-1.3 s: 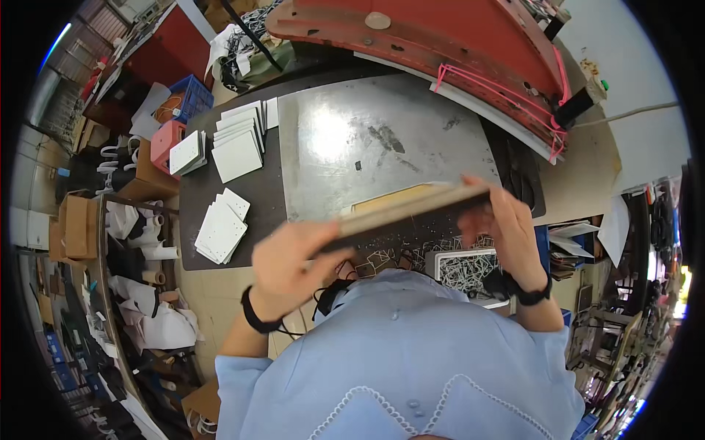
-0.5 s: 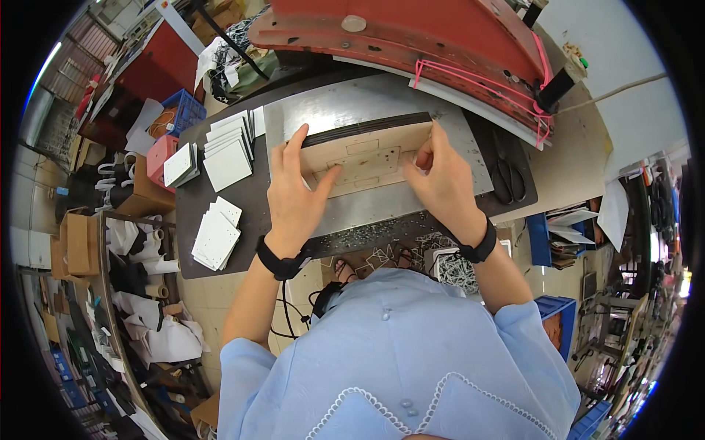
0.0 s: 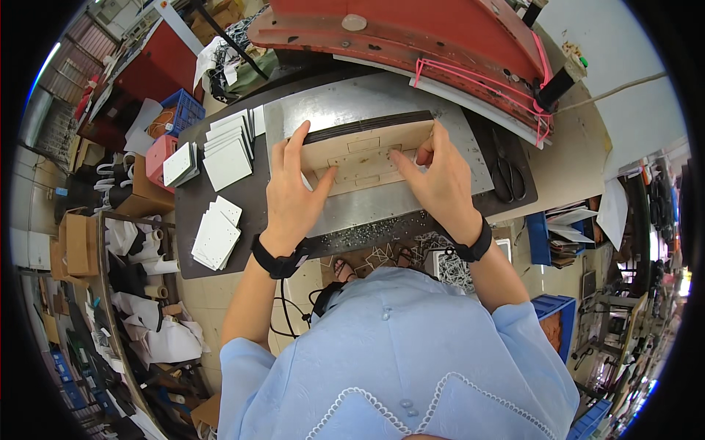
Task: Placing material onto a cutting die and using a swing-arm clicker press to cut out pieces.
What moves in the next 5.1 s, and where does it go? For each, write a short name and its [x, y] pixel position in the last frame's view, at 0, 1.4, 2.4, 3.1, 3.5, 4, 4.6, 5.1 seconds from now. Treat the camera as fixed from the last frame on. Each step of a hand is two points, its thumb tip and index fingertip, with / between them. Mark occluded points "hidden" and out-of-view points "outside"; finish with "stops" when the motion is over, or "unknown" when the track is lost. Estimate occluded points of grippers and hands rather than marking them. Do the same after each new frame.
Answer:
wooden cutting die with yellow pad: [366, 152] [367, 139] [421, 214] [366, 166] stops
white rectangular sheet: [227, 166] [227, 166] [227, 166] [227, 166] [227, 162] [240, 169] [214, 158] [372, 198]
left hand: [330, 173]/[307, 124] [310, 171]/[298, 151] [346, 247]/[359, 232] [341, 219]/[330, 192] [243, 173]/[221, 156] [236, 173]/[211, 169] [194, 157]/[190, 160] [342, 201]/[351, 199]
right hand: [399, 160]/[427, 120] [451, 123]/[427, 117] [492, 208]/[479, 209] [415, 206]/[422, 164] [429, 191]/[433, 164] [407, 185]/[406, 169] [413, 186]/[409, 171] [411, 198]/[402, 195]

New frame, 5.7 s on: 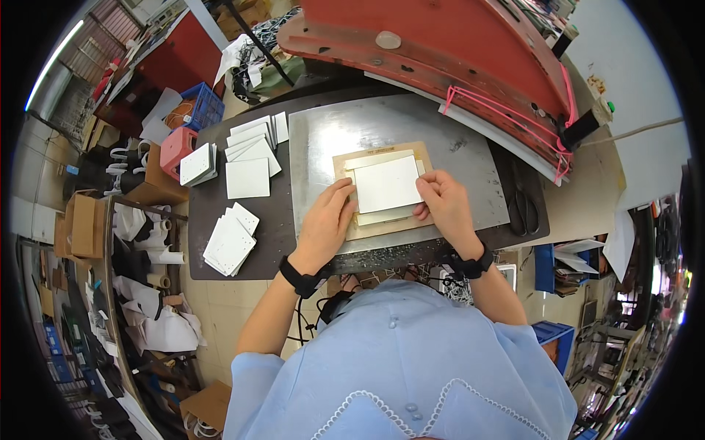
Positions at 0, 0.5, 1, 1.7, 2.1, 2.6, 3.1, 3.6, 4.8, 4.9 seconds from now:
red swing arm of clicker press: [452, 57] [452, 57] [452, 57] [457, 58] [460, 88] [420, 124] [389, 130] [390, 130] [449, 60] [449, 60]
left hand: [354, 206]/[353, 188] [360, 208]/[362, 183] [359, 207]/[356, 177] [334, 234]/[340, 228] [399, 259]/[408, 237] [301, 295]/[370, 231] [238, 259]/[277, 248] [197, 299]/[281, 254] [360, 208]/[362, 194] [363, 210]/[362, 195]
right hand: [419, 181]/[417, 184] [418, 190]/[418, 173] [422, 187]/[425, 163] [567, 125]/[575, 120] [568, 201]/[571, 175] [613, 134]/[596, 109] [583, 161]/[565, 150] [577, 166]/[565, 145] [467, 198]/[476, 173] [430, 201]/[434, 182]

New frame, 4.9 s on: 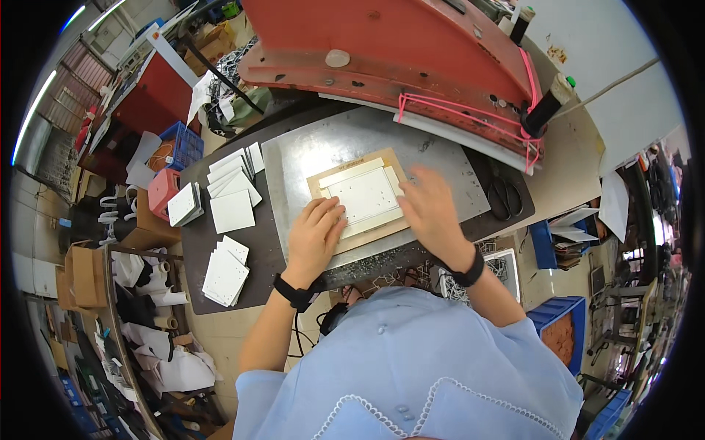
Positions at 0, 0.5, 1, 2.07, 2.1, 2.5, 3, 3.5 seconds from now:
white rectangular sheet: [363, 197] [360, 198] [361, 198] [349, 194] [349, 194] [324, 205] [225, 260] [225, 260]
left hand: [343, 224]/[340, 209] [345, 225]/[340, 209] [344, 224]/[339, 209] [354, 226]/[341, 201] [353, 226]/[340, 202] [331, 224]/[323, 200] [216, 264]/[193, 253] [251, 234]/[232, 225]
right hand: [405, 204]/[405, 185] [394, 208]/[401, 192] [387, 212]/[393, 195] [395, 205]/[405, 193] [396, 203]/[406, 193] [383, 211]/[389, 198] [355, 225]/[355, 219] [488, 208]/[489, 205]

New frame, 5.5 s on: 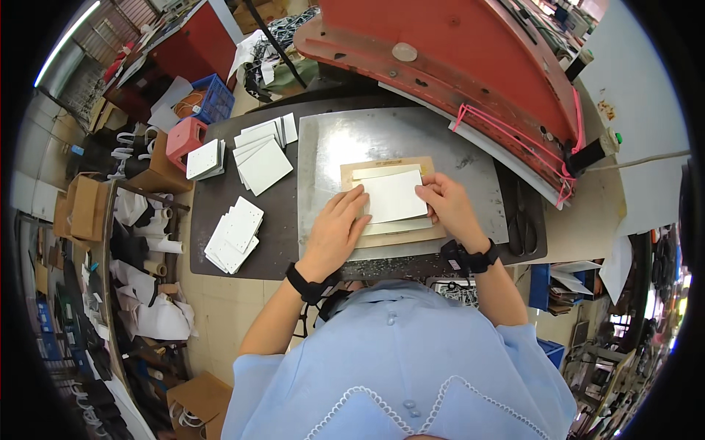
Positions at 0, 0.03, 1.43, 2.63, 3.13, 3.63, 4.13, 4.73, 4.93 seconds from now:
red swing arm of clicker press: [463, 68] [463, 68] [468, 72] [433, 137] [403, 139] [412, 134] [451, 120] [478, 90] [464, 72]
left hand: [367, 219]/[365, 197] [368, 219]/[366, 197] [308, 219]/[304, 200] [239, 291]/[308, 222] [228, 270]/[255, 241] [219, 297]/[261, 250] [464, 332]/[460, 202] [381, 219]/[376, 197] [374, 213]/[375, 199]
right hand: [418, 188]/[418, 188] [418, 189]/[418, 188] [596, 142]/[608, 140] [615, 180]/[598, 145] [574, 193]/[551, 193] [594, 196]/[552, 190] [619, 178]/[618, 150] [600, 172]/[598, 154] [517, 189]/[532, 166]

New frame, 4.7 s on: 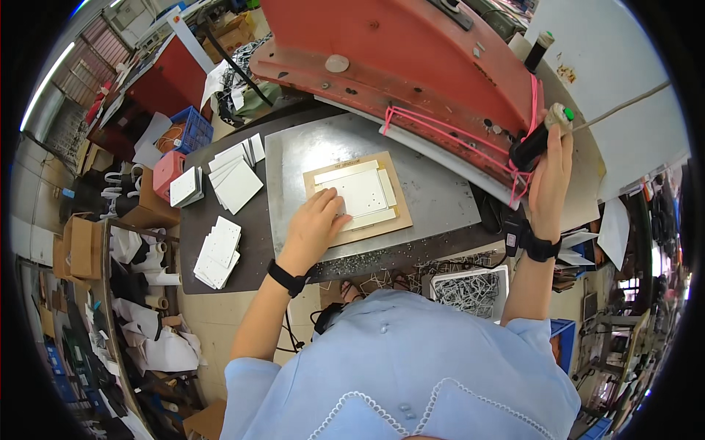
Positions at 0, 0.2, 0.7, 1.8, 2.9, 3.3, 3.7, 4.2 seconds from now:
red swing arm of clicker press: [419, 79] [406, 65] stops
white rectangular sheet: [359, 192] [356, 191] [220, 188] [215, 250] stops
white rectangular sheet: [238, 187] [238, 187] [238, 187] [246, 175] [388, 208] [356, 195] stops
left hand: [347, 219]/[340, 198] [340, 214]/[339, 200] [220, 221]/[213, 205] [252, 192]/[242, 183] [309, 231]/[307, 212] [328, 217]/[326, 201] [335, 219]/[333, 193] [334, 220]/[329, 192]
right hand: [556, 129]/[554, 112] [472, 164]/[483, 139] [369, 223]/[368, 216] [495, 257]/[493, 243] [413, 204]/[411, 211] [381, 186]/[382, 190] [378, 187]/[384, 186] [381, 198]/[378, 190]

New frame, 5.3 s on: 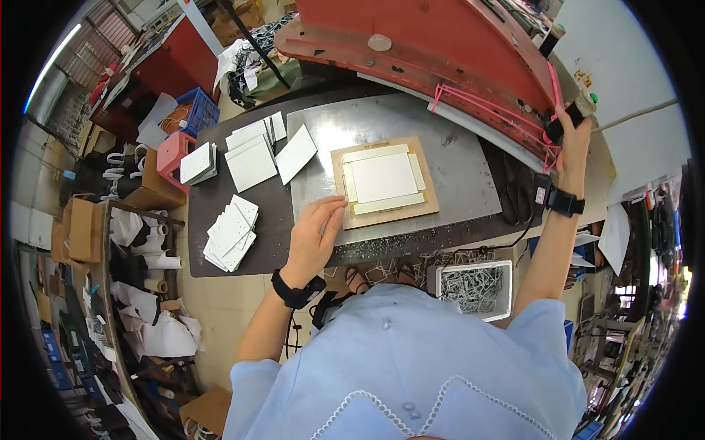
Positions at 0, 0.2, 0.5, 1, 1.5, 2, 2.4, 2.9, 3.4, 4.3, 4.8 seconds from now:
red swing arm of clicker press: [443, 57] [441, 61] [440, 88] [398, 107] [369, 121] [371, 120] [414, 104] [436, 72] [438, 60] stops
white rectangular sheet: [383, 177] [383, 177] [383, 177] hidden hidden hidden hidden [384, 177] [387, 179] [375, 159] [231, 221]
left hand: [339, 212]/[342, 204] [350, 217]/[354, 207] [417, 250]/[422, 206] [225, 237]/[301, 189] [228, 247]/[230, 194] [211, 278]/[269, 231] [478, 271]/[465, 167] [361, 194]/[351, 167] [365, 202]/[361, 165] [354, 186]/[356, 160] [261, 237]/[236, 209]
right hand: [558, 105]/[570, 98] [551, 125]/[567, 113] [551, 208]/[562, 161] [587, 132]/[563, 108] [548, 157]/[528, 157] [576, 150]/[544, 149] [601, 114]/[594, 103] [577, 145]/[556, 124] [464, 176]/[463, 166] [396, 189]/[388, 173] [389, 204]/[390, 198]

